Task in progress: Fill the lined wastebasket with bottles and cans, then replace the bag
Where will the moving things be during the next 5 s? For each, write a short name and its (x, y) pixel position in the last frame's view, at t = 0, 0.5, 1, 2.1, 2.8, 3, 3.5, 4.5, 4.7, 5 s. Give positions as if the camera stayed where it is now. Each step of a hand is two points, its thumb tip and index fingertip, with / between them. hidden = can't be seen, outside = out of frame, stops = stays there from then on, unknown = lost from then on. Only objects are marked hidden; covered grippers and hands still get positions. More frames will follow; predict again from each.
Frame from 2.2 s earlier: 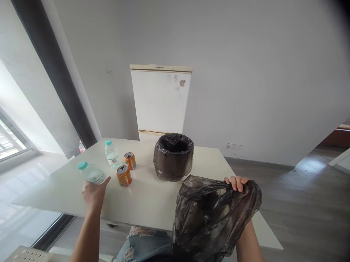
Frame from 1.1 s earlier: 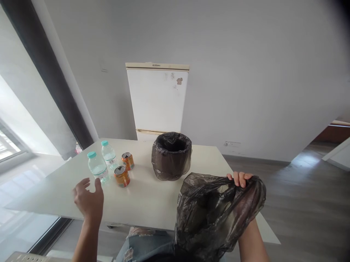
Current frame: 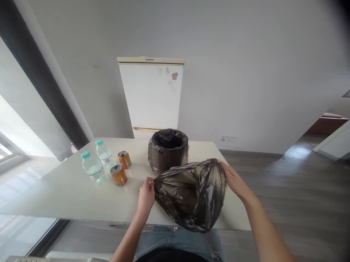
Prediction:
black plastic trash bag: (192, 194) (188, 190) (198, 166) (194, 203) (201, 198) (196, 194) (195, 194) (203, 197) (207, 197) (212, 197)
left hand: (153, 180)/(155, 183) (148, 182)/(150, 184) (147, 182)/(149, 182) (194, 191)/(187, 175) (181, 190)/(180, 187) (174, 183)/(176, 182) (169, 182)/(173, 179) (175, 180)/(177, 176) (188, 187)/(187, 178) (222, 208)/(208, 179)

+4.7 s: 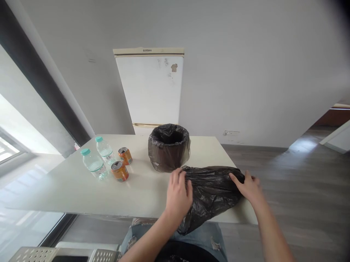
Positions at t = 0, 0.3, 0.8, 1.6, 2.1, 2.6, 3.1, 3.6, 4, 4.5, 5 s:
black plastic trash bag: (208, 192) (213, 192) (207, 189) (208, 191) (207, 191) (205, 189) (209, 198) (205, 199) (201, 194) (206, 196) (198, 193)
left hand: (189, 182)/(188, 173) (224, 202)/(209, 174) unknown

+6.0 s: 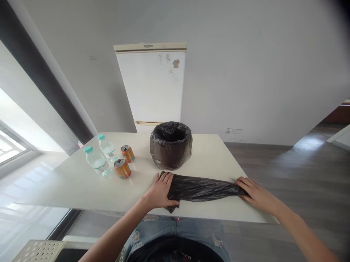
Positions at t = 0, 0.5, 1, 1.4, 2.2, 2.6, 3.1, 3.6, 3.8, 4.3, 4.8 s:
black plastic trash bag: (201, 188) (209, 188) (201, 187) (199, 186) (207, 186) (212, 187) (211, 186) (191, 188) (189, 188) (183, 191) (182, 192)
left hand: (177, 203)/(176, 176) (182, 199)/(183, 175) (233, 195)/(224, 176) (237, 189)/(231, 177) (192, 190)/(184, 173) (189, 192)/(182, 174) (189, 192)/(183, 174) (172, 186)/(174, 170) (168, 187)/(173, 171) (176, 190)/(177, 177) (175, 190)/(176, 175)
right hand: (239, 192)/(234, 186) (258, 192)/(249, 178) (247, 177)/(246, 182) (237, 180)/(239, 184) (240, 180)/(241, 184) (249, 176)/(252, 180) (240, 175)/(242, 170) (181, 184)/(179, 168) (173, 192)/(173, 172) (188, 190)/(183, 174) (188, 195)/(185, 178)

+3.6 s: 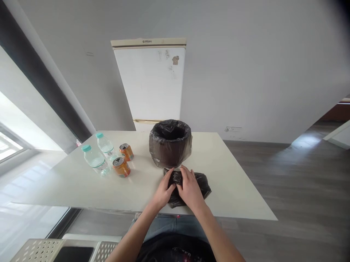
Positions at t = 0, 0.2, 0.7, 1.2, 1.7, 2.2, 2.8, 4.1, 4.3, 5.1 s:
black plastic trash bag: (190, 186) (188, 187) (183, 189) (182, 190) (184, 190) (182, 189) (181, 186) stops
left hand: (172, 184)/(174, 169) (168, 185)/(172, 169) (176, 189)/(177, 176) (175, 189)/(176, 174) (178, 217)/(184, 195) (166, 197)/(175, 194) (171, 179)/(170, 173) (178, 195)/(179, 179) (180, 196)/(180, 178) (182, 198)/(179, 180)
right hand: (181, 182)/(178, 167) (173, 191)/(173, 170) (187, 189)/(183, 172) (187, 194)/(185, 177) (194, 220)/(187, 194) (197, 199)/(190, 194) (193, 184)/(188, 183) unknown

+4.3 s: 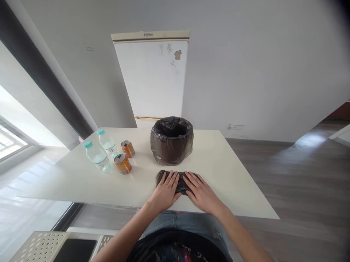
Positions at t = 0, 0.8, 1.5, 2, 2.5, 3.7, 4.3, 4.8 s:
black plastic trash bag: (181, 182) (181, 181) (179, 181) (180, 197) (181, 190) (188, 199) (187, 181) (187, 186)
left hand: (181, 192)/(181, 175) (183, 195)/(181, 176) (173, 191)/(175, 182) (173, 211)/(175, 201) (170, 186)/(172, 184) (177, 201)/(179, 191) (187, 184)/(191, 180) (182, 194)/(183, 194)
right hand: (187, 190)/(182, 176) (187, 191)/(183, 176) (190, 191)/(184, 179) (194, 212)/(188, 200) (194, 192)/(190, 190) (188, 217)/(189, 227) (199, 188)/(195, 183) (195, 195)/(193, 199)

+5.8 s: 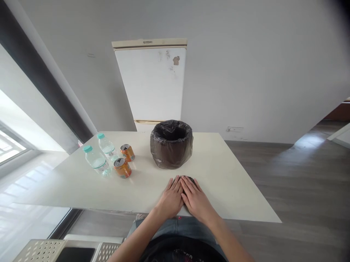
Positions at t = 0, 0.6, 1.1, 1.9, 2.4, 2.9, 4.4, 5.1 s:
black plastic trash bag: (184, 191) (182, 188) (182, 188) (181, 188) (181, 189) (182, 189) (221, 166) (224, 166)
left hand: (183, 196)/(186, 180) (180, 194)/(184, 178) (181, 196)/(182, 179) (180, 196)/(182, 180) (181, 196)/(183, 179) (181, 196)/(183, 179) (179, 192)/(179, 183) (174, 193)/(179, 185)
right hand: (182, 193)/(179, 179) (184, 190)/(182, 177) (183, 191)/(181, 177) (183, 193)/(178, 178) (183, 192)/(179, 178) (184, 192)/(179, 178) (228, 164)/(223, 156) (189, 163)/(190, 166)

